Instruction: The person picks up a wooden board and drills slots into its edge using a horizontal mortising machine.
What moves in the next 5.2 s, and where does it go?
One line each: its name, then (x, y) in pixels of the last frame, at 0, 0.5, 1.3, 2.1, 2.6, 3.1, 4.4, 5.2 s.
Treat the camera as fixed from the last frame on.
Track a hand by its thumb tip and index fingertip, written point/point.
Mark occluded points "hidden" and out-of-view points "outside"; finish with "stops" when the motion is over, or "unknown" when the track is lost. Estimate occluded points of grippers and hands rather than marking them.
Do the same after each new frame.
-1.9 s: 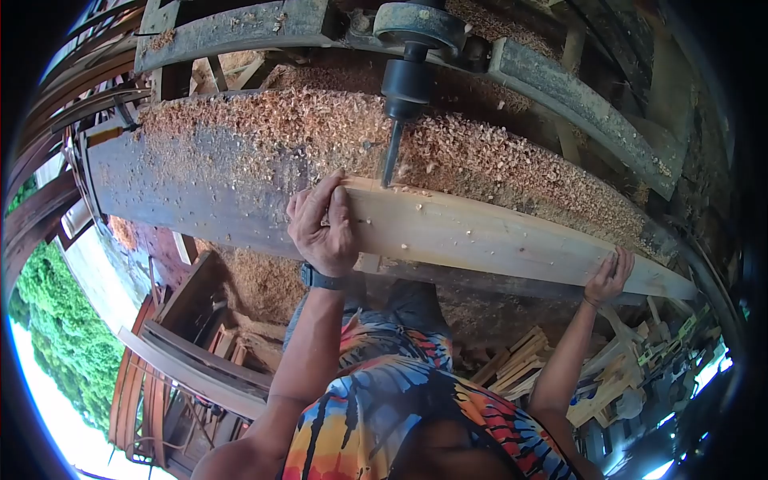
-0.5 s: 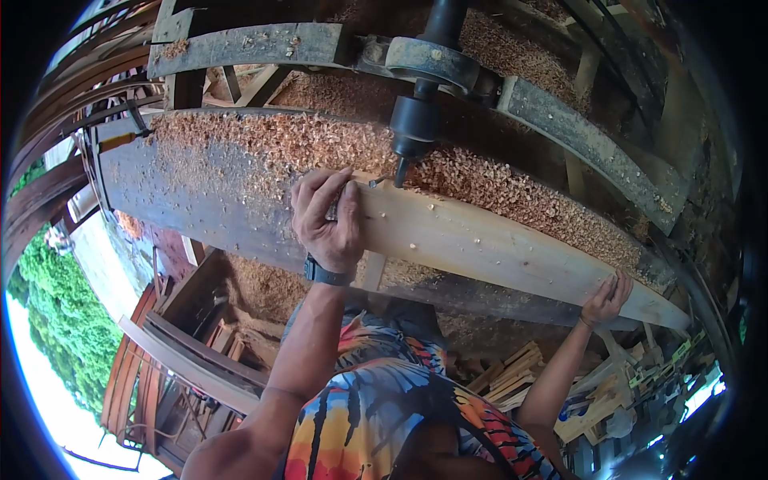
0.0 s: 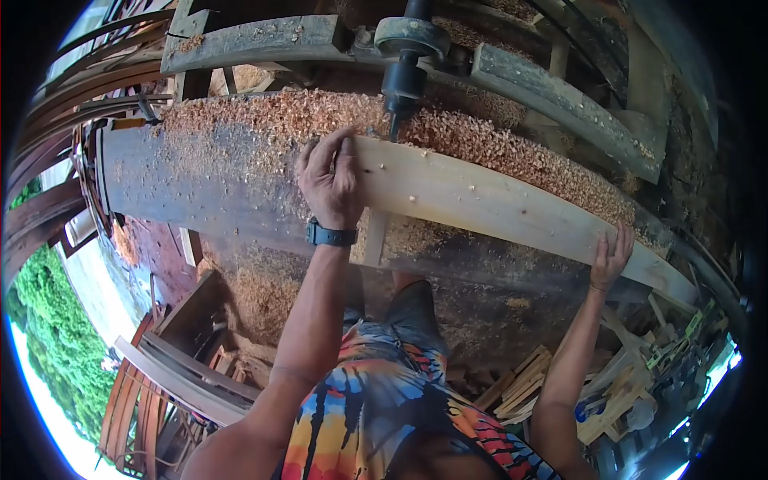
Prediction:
long pale wooden board: (502, 206) (494, 248) (489, 236) (490, 236) (492, 232) (491, 224) (496, 203) (508, 203)
left hand: (346, 145)/(351, 133) (338, 208)/(342, 194) (350, 192)/(351, 178) (350, 188)/(352, 175) (351, 183)/(351, 168) (339, 175)/(342, 161) (337, 156)/(331, 139) (351, 142)/(351, 130)
right hand: (604, 235)/(617, 224) (598, 251)/(609, 241) (604, 248)/(612, 239) (604, 248)/(613, 239) (605, 246)/(613, 238) (609, 244)/(616, 234) (621, 234)/(624, 222) (616, 225)/(625, 217)

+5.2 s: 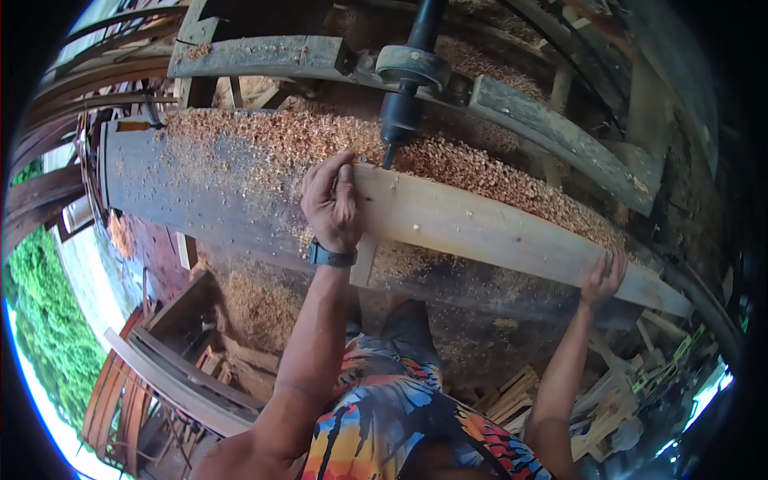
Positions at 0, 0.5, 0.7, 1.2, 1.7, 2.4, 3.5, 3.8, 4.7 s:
long pale wooden board: (497, 233) (484, 269) (474, 279) (473, 263) (476, 250) (481, 261) (475, 243) (477, 244) (475, 234)
left hand: (347, 167)/(348, 155) (339, 216)/(340, 205) (335, 229)/(335, 219) (335, 209)/(338, 198) (342, 190)/(345, 178) (338, 203)/(340, 193) (345, 182)/(348, 170) (340, 183)/(342, 172) (344, 165)/(346, 155)
right hand: (605, 255)/(614, 247) (577, 270)/(591, 265) (572, 278)/(586, 273) (577, 272)/(589, 266) (582, 266)/(592, 261) (572, 276)/(592, 263) (580, 265)/(595, 256) (577, 265)/(592, 257) (582, 260)/(596, 252)

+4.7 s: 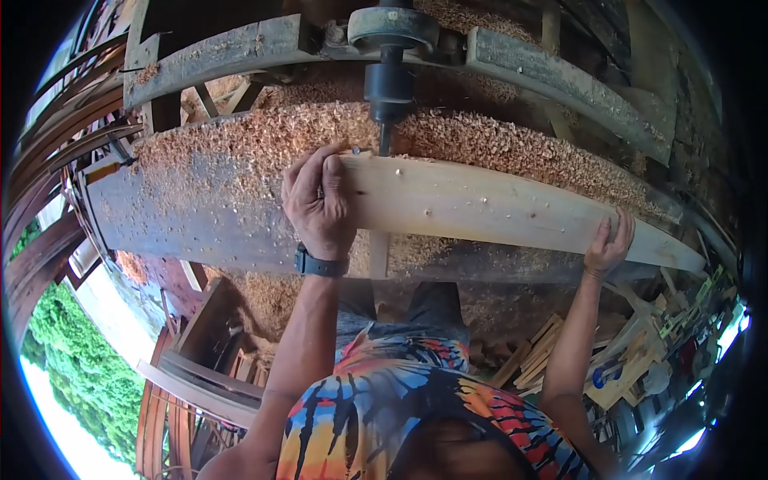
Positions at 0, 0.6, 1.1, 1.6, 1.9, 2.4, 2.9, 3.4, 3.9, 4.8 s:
long pale wooden board: (494, 208) (492, 230) (492, 234) (491, 236) (490, 229) (492, 208) (497, 207) (498, 208) (496, 206) (487, 232)
left hand: (333, 159)/(334, 146) (330, 194)/(331, 183) (329, 200)/(331, 188) (329, 205)/(330, 195) (328, 194)/(330, 183) (328, 160)/(329, 148) (330, 156)/(332, 144) (335, 164)/(338, 152) (326, 152)/(329, 142) (321, 197)/(325, 186)
right hand: (605, 218)/(619, 208) (600, 231)/(613, 219) (599, 234)/(612, 221) (597, 234)/(610, 223) (600, 231)/(612, 219) (605, 221)/(617, 212) (608, 219)/(619, 207) (608, 218)/(620, 208) (605, 214)/(617, 206) (597, 229)/(610, 219)

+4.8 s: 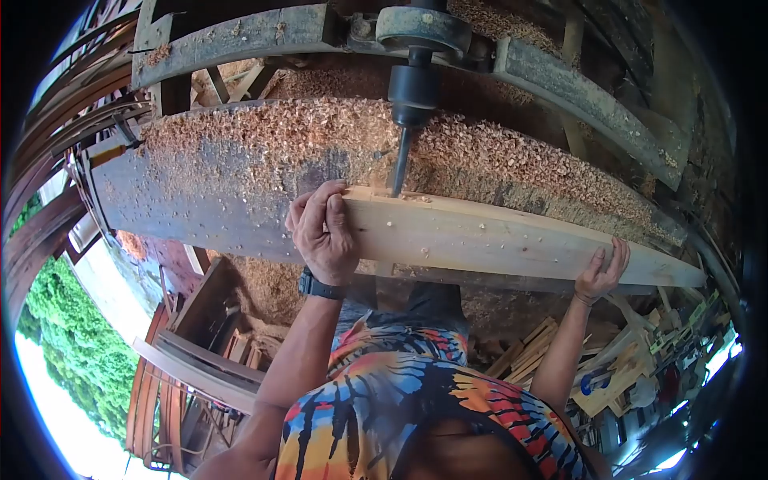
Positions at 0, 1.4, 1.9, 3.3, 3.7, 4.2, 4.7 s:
long pale wooden board: (496, 241) (496, 214) (506, 218) (492, 251) (494, 227) (490, 252) (492, 230)
left hand: (335, 196)/(340, 184) (334, 151)/(342, 141) (337, 153)/(341, 140) (333, 218)/(337, 200) (337, 182)/(338, 163) (331, 219)/(333, 201) (331, 184)/(335, 167)
right hand: (601, 246)/(614, 237) (609, 231)/(621, 224) (608, 234)/(621, 224) (595, 251)/(609, 242) (605, 239)/(616, 230) (594, 253)/(608, 242) (602, 240)/(614, 231)

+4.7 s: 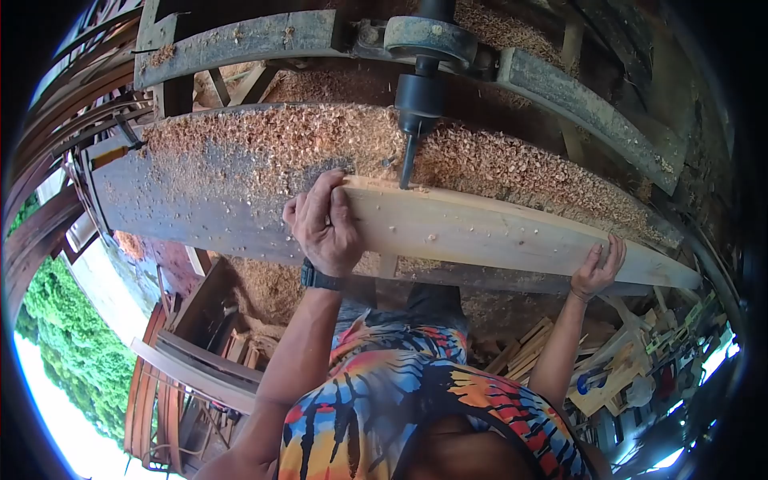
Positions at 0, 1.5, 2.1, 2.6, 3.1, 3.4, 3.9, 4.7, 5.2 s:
long pale wooden board: (492, 234) (507, 221) (498, 232) (486, 249) (493, 217) (492, 243) (502, 237) (492, 227) (482, 245)
left hand: (337, 189)/(341, 172) (341, 158)/(343, 145) (337, 180)/(339, 167) (326, 211)/(330, 196) (334, 158)/(337, 143) (332, 201)/(334, 186) (334, 189)/(338, 174) (327, 172)/(331, 160) (322, 204)/(324, 190)

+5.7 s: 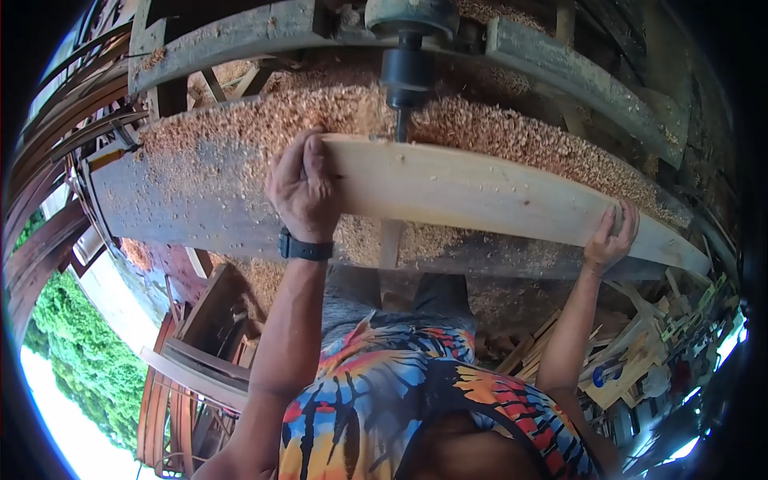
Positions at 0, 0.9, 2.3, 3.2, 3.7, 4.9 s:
long pale wooden board: (482, 193) (508, 197) (485, 229) (489, 216) (487, 193) (508, 197)
left hand: (314, 138)/(321, 129) (328, 157)/(324, 138) (314, 199)/(314, 183) (311, 180)/(311, 165) (310, 149)/(313, 135) (311, 140)/(313, 149)
right hand: (612, 206)/(621, 200) (611, 214)/(623, 206) (599, 228)/(612, 218) (602, 220)/(615, 211) (607, 210)/(617, 202) (643, 200)/(651, 234)

